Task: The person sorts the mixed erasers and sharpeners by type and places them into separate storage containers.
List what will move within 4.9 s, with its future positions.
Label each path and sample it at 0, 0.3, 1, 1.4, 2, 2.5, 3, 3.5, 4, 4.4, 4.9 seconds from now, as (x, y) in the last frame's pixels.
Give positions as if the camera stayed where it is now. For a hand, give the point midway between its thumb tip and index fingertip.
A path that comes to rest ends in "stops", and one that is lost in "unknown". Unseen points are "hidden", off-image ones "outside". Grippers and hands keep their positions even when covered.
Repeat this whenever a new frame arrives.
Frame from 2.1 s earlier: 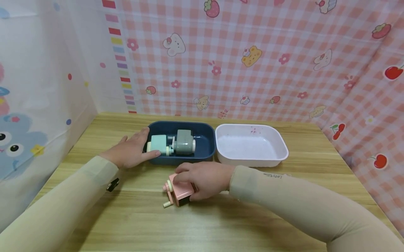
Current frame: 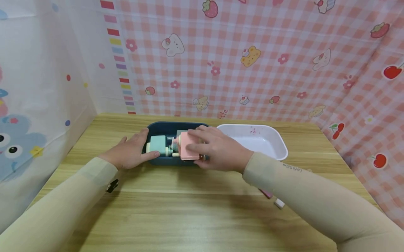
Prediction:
pink crank pencil sharpener: (190, 146) (197, 139) (202, 137) (200, 138) (197, 142) (197, 146) (198, 146) (199, 146) stops
right hand: (191, 155) (197, 148) (201, 145) (199, 148) (196, 153) (195, 148) (196, 149) (200, 146) (220, 140) (237, 139) (248, 140)

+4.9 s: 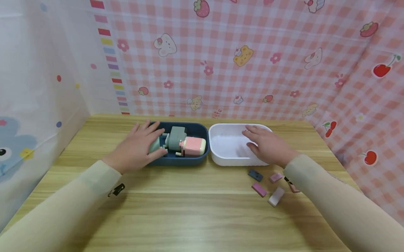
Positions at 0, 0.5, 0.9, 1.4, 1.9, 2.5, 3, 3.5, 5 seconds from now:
left hand: (167, 140) (196, 148) (212, 155) (219, 164) unknown
right hand: (242, 139) (248, 139) (250, 141) (252, 142) (260, 146) (274, 159) (272, 185) (270, 201) (270, 199)

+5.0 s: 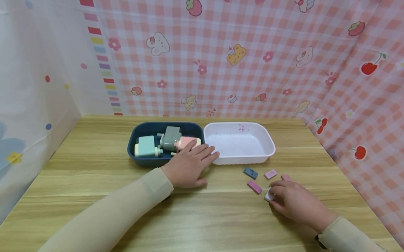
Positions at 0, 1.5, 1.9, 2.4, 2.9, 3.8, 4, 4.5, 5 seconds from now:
white eraser: (270, 195) (271, 170) (264, 161) (254, 147) (242, 141) (223, 140) (220, 140) (215, 141) (212, 142)
right hand: (265, 197) (267, 177) (260, 165) (250, 154) (239, 147) (221, 143) (218, 143) (212, 144) (211, 145)

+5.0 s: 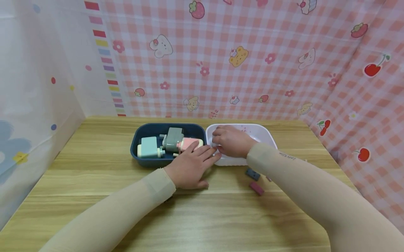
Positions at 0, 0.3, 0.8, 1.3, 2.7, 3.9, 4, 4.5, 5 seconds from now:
right hand: (213, 146) (213, 144) (216, 144) (221, 144) (243, 151) (280, 181) (280, 183) (281, 189) (282, 186)

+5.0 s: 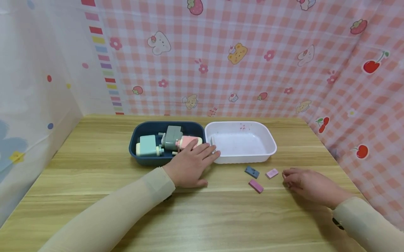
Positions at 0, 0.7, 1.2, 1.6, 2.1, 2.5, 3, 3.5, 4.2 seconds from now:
salmon-red eraser: (287, 180) (287, 180) (287, 180) (287, 179) (286, 174) (284, 168) (282, 165) (278, 161) (266, 150)
right hand: (281, 184) (281, 183) (282, 184) (281, 183) (279, 178) (277, 173) (275, 167) (272, 163) (258, 154)

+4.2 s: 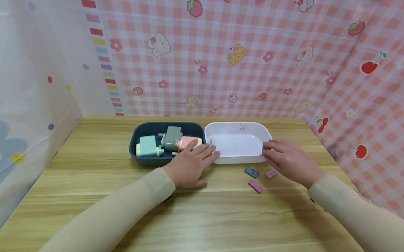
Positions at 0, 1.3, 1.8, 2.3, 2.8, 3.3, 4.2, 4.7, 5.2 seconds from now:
salmon-red eraser: (266, 150) (246, 137) (236, 135) (231, 133) (226, 134) (224, 134) (225, 151) stops
right hand: (257, 154) (243, 142) (234, 140) (229, 138) (224, 139) (222, 139) (223, 142) (226, 143) (240, 144)

